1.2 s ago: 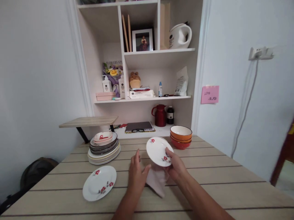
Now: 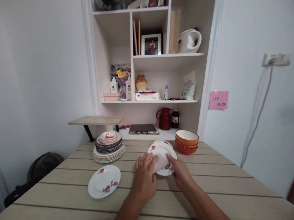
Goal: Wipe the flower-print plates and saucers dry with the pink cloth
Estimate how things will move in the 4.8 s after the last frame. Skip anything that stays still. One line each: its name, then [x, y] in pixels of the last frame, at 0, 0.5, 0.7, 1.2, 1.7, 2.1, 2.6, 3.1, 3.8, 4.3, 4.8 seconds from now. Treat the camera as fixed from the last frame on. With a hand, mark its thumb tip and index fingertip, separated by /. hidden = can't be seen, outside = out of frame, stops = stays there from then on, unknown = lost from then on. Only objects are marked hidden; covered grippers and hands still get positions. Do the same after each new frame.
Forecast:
white flower-print saucer: [162, 158] [159, 162] [156, 166] [155, 169] [156, 167] [154, 164] [156, 166] [154, 169] [154, 163] [154, 163] [154, 168]
pink cloth: [158, 162] [156, 163] [147, 159] [145, 159] [143, 160] [140, 160] [142, 158] [149, 163] [138, 156] [138, 156] [142, 159]
left hand: [151, 176]/[158, 159] [153, 169]/[158, 161] [142, 162]/[145, 156] [146, 162]/[144, 159] [148, 160]/[148, 158] [144, 159]/[144, 156] [148, 162]/[147, 157] [148, 166]/[151, 160] [144, 159]/[143, 157] [143, 158]/[143, 155] [147, 161]/[145, 158]
right hand: [165, 153]/[164, 152] [161, 156]/[159, 154] [158, 159]/[157, 155] [156, 160]/[153, 157] [159, 159]/[156, 156] [158, 158]/[157, 155] [155, 164]/[153, 161] [155, 167]/[155, 167] [155, 162]/[155, 153] [157, 158]/[156, 151] [156, 162]/[155, 157]

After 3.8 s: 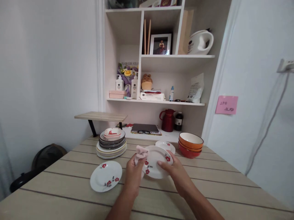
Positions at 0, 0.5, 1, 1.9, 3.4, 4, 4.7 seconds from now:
white flower-print saucer: [157, 162] [157, 162] [157, 167] [157, 160] [155, 161] [158, 165] [158, 168]
pink cloth: [141, 154] [141, 154] [146, 157] [140, 157] [140, 152] [146, 155] [157, 166]
left hand: [147, 157]/[146, 155] [147, 156]/[146, 154] [150, 159]/[149, 156] [146, 156]/[146, 152] [146, 155]/[144, 151] [151, 158]/[150, 155] [150, 172]/[159, 163]
right hand: [159, 161]/[158, 152] [161, 158]/[159, 150] [159, 162]/[158, 156] [162, 157]/[161, 148] [159, 158]/[157, 153] [163, 158]/[160, 154] [161, 167]/[154, 162]

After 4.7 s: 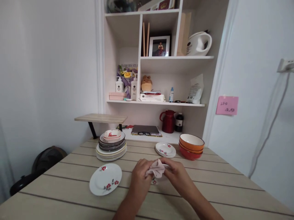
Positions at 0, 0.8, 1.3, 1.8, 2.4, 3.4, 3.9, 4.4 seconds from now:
white flower-print saucer: [158, 170] [157, 165] [157, 169] [157, 163] [159, 165] [160, 163] [158, 168] [158, 171]
pink cloth: [156, 169] [143, 158] [146, 159] [140, 156] [154, 168] [142, 157] [155, 170] [145, 157]
left hand: [150, 174]/[158, 166] [147, 163]/[147, 157] [149, 163]/[147, 159] [147, 160]/[145, 156] [145, 170]/[151, 166] [148, 159]/[146, 154] [147, 173]/[153, 170] [150, 160]/[148, 159]
right hand: [160, 170]/[153, 165] [160, 164]/[160, 161] [159, 166]/[158, 164] [162, 161]/[158, 152] [164, 167]/[159, 165] [163, 159]/[159, 154] [164, 172]/[157, 170] [161, 162]/[161, 153]

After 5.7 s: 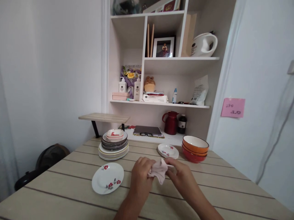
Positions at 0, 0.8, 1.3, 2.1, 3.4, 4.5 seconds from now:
white flower-print saucer: [161, 167] [164, 160] [161, 167] [162, 161] [163, 163] [161, 167]
pink cloth: [158, 170] [145, 157] [157, 171] [143, 157] [143, 163] [142, 156]
left hand: [149, 173]/[157, 165] [153, 160]/[150, 152] [151, 171]/[156, 166] [150, 158]/[147, 152] [151, 166]/[145, 156] [147, 159]/[139, 149]
right hand: [166, 170]/[161, 166] [169, 159]/[165, 150] [166, 169]/[161, 167] [168, 159]/[164, 152] [163, 165]/[159, 159] [165, 162]/[161, 160]

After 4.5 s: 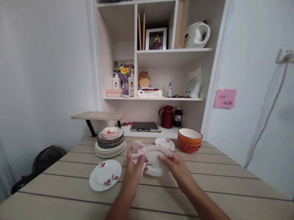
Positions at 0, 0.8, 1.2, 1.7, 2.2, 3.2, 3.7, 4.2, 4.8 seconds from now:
white flower-print saucer: [157, 161] [166, 159] [164, 164] [159, 166] [159, 166] [160, 158] [160, 161] [161, 154] [164, 152]
pink cloth: [138, 152] [150, 155] [148, 161] [144, 161] [148, 166] [156, 161] [153, 157] [149, 155] [154, 156]
left hand: [143, 154]/[135, 145] [150, 145]/[151, 144] [145, 150]/[141, 143] [134, 151]/[131, 149] [139, 148]/[146, 153] [160, 161]/[160, 159] [158, 153]/[152, 150] [155, 151]/[149, 147] [163, 156]/[158, 150]
right hand: [160, 156]/[157, 154] [168, 153]/[166, 152] [165, 156]/[161, 152] [159, 159]/[158, 161] [160, 158]/[156, 155] [166, 160]/[160, 159] [164, 155]/[161, 153] [167, 149]/[165, 143] [165, 156]/[163, 148]

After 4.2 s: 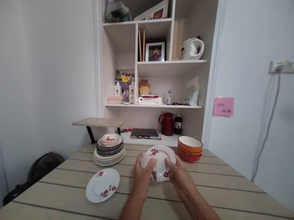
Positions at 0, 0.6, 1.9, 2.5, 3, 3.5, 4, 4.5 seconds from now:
white flower-print saucer: [160, 163] [163, 161] [160, 161] [160, 163] [163, 161] [162, 174] [163, 177] [162, 172]
pink cloth: [148, 163] [153, 165] [147, 162] [153, 166] [150, 158] [153, 160] [153, 163] [147, 169]
left hand: [153, 159]/[148, 155] [162, 165]/[157, 159] [153, 160]/[150, 155] [160, 168]/[156, 160] [154, 161]/[152, 152] [157, 163]/[154, 156] [152, 163]/[153, 152] [155, 162]/[152, 160]
right hand: [166, 158]/[165, 151] [164, 165]/[162, 157] [164, 159]/[161, 153] [163, 165]/[162, 167] [166, 158]/[164, 150] [163, 163]/[160, 156] [162, 165]/[158, 161] [165, 161]/[162, 157]

